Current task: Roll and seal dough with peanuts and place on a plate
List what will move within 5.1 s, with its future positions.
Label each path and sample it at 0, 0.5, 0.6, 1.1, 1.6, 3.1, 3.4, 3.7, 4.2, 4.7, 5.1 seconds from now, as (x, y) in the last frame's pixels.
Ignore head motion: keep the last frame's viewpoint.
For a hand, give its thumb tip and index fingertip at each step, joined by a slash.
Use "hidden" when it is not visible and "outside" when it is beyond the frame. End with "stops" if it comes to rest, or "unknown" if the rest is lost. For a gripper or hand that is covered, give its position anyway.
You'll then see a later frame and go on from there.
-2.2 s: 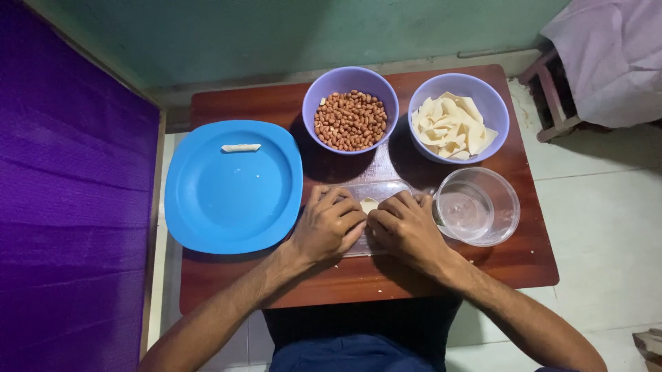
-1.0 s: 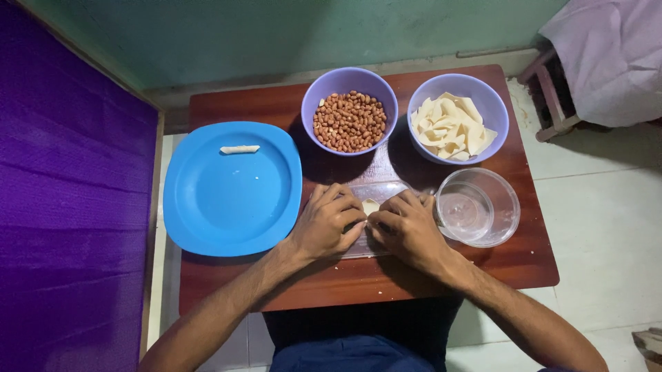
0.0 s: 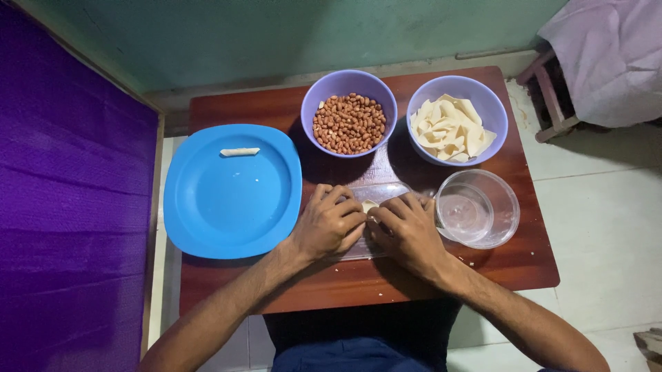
small cream-colored dough roll: (369, 208) (369, 206) (369, 206) (369, 206) (368, 204) (369, 201) (366, 199) (364, 210) (358, 234) (350, 244) (355, 244)
left hand: (368, 222)/(361, 223) (364, 220)/(362, 217) (365, 220)/(362, 218) (366, 219)/(359, 217) (365, 214)/(357, 216) (365, 209)/(362, 205) (360, 216)/(357, 214) (363, 234)/(368, 225) (357, 241)/(367, 237) (352, 248)/(357, 241) (355, 248)/(359, 240)
right hand: (373, 227)/(371, 216) (375, 225)/(370, 218) (373, 224)/(370, 216) (375, 220)/(372, 216) (376, 220)/(369, 212) (374, 212)/(373, 208) (373, 206)/(371, 199) (372, 215)/(376, 209) (369, 241)/(374, 239) (363, 261)/(363, 250) (364, 259)/(369, 254)

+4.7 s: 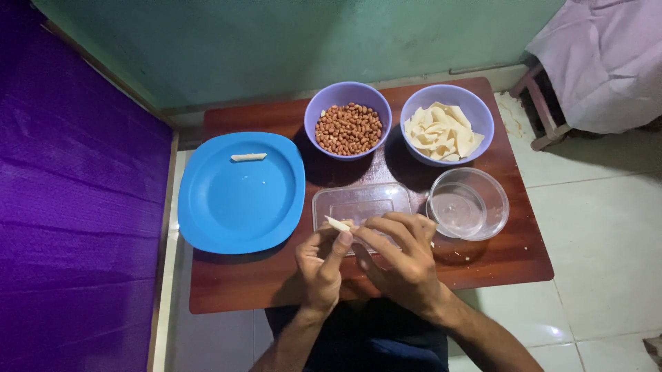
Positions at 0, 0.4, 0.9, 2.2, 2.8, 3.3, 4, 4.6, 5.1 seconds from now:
small cream-colored dough roll: (345, 228) (350, 229) (351, 227) (350, 216) (352, 214) (354, 216) (352, 214) (353, 218) (357, 228)
left hand: (348, 234)/(353, 229) (352, 235)/(355, 229) (356, 235)/(359, 229) (355, 227)/(357, 221) (358, 225)/(364, 220) (356, 225)/(359, 227) (355, 224)/(359, 224) (356, 230)/(360, 228) (356, 232)/(358, 226)
right hand: (357, 242)/(357, 230) (357, 238)/(361, 232) (360, 226)/(360, 228) (355, 220)/(360, 213) (352, 224)/(359, 208) (361, 226)/(364, 215) (354, 223)/(356, 216) (359, 232)/(362, 218) (427, 233)/(451, 210)

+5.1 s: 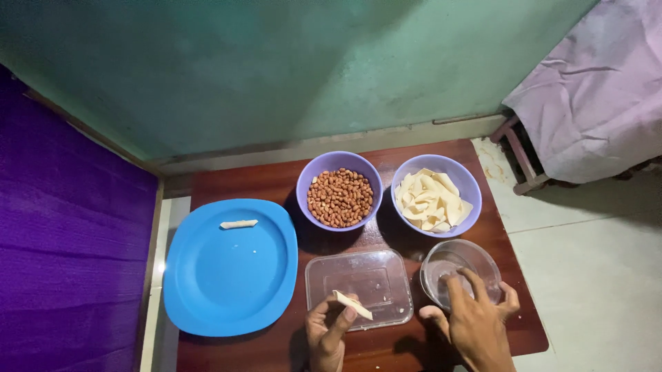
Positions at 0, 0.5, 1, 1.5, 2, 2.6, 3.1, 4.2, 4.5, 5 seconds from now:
small cream-colored dough roll: (353, 305) (348, 298) (353, 264) (350, 252) (359, 232) (358, 234) (355, 232) (362, 248) (362, 249) (362, 257)
left hand: (352, 311)/(353, 301) (346, 304)/(350, 292) (353, 269)/(363, 263) (351, 262)/(363, 255) (357, 236)/(370, 229) (356, 241)/(373, 237) (357, 237)/(372, 230) (361, 256)/(359, 241) (362, 261)/(356, 243) (366, 267)/(359, 244)
right hand: (423, 308)/(445, 282) (424, 291)/(438, 286) (389, 300)/(397, 285) (379, 276)/(382, 280) (397, 261)/(397, 255) (391, 265)/(391, 251) (384, 266)/(382, 250) (364, 255)/(370, 244) (366, 261)/(368, 243) (371, 266)/(371, 248)

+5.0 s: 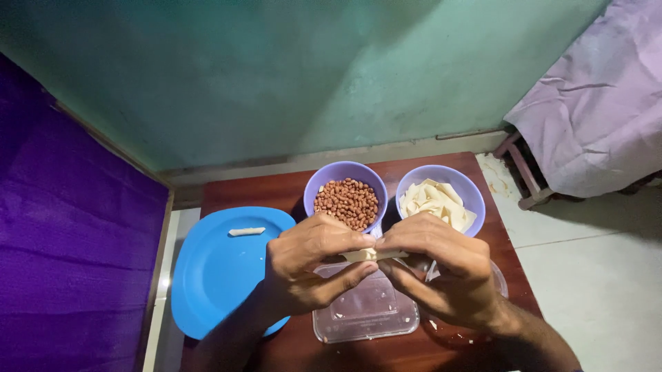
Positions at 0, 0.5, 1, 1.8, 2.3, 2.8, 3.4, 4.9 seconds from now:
small cream-colored dough roll: (373, 254) (372, 259) (363, 259) (371, 258) (374, 259) (370, 259) (363, 260) (364, 267)
left hand: (377, 264)/(370, 240) (371, 265)/(369, 247) (369, 268)/(354, 231) (367, 267)/(353, 226) (367, 262)/(369, 251) (369, 262)/(348, 234) (367, 264)/(340, 233) (369, 269)/(350, 241)
right hand: (381, 264)/(381, 246) (379, 270)/(379, 251) (374, 265)/(371, 256) (377, 265)/(386, 244) (380, 264)/(384, 240) (378, 267)/(390, 244) (374, 269)/(364, 251) (373, 269)/(372, 260)

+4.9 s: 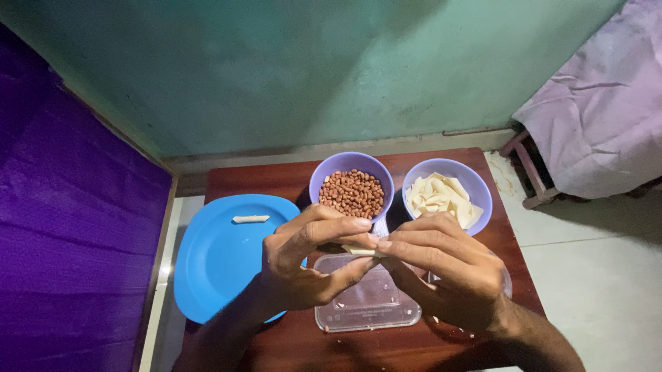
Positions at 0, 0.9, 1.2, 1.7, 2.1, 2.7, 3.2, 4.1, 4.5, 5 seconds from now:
small cream-colored dough roll: (372, 251) (375, 250) (378, 243) (379, 242) (372, 240) (374, 240) (377, 242) (380, 242) (378, 239) (374, 237)
left hand: (376, 254)/(360, 223) (378, 252)/(360, 231) (379, 256)/(360, 197) (378, 257)/(365, 204) (367, 248)/(353, 194) stops
right hand: (381, 255)/(381, 244) (382, 259)/(386, 250) (386, 252)/(390, 245) (386, 252)/(403, 259) (369, 299)/(407, 266) (380, 297)/(410, 260) (371, 293)/(408, 261) (403, 293)/(434, 253) (394, 293)/(416, 267) (377, 263)/(406, 228)

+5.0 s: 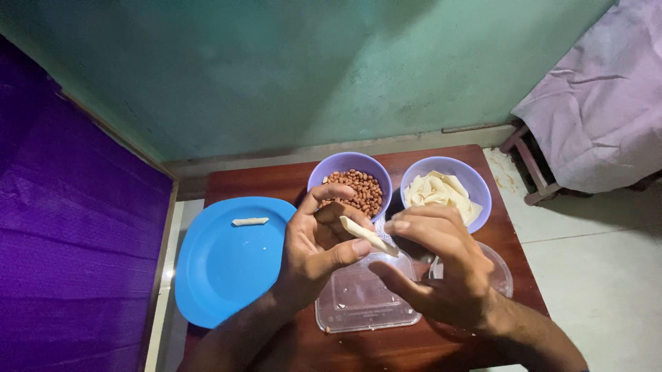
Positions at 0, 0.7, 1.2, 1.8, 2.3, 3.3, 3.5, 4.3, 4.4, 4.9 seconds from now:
small cream-colored dough roll: (369, 237) (376, 240) (379, 239) (377, 224) (373, 229) stops
left hand: (365, 247)/(350, 198) (374, 250)/(349, 207) (377, 257)/(359, 215) (372, 236)/(366, 218) (373, 239)/(372, 223) (371, 234)/(353, 202) (373, 230)/(355, 203) (373, 230)/(354, 199) (374, 230)/(355, 198) (372, 231)/(365, 219)
right hand: (372, 262)/(400, 227) (385, 254)/(420, 241) (393, 248)/(426, 224) (387, 232)/(406, 189) (382, 238)/(399, 194) (371, 232)/(366, 232) (379, 230)/(379, 239) (380, 228)/(373, 239) (380, 223)/(379, 230) (377, 230)/(382, 225)

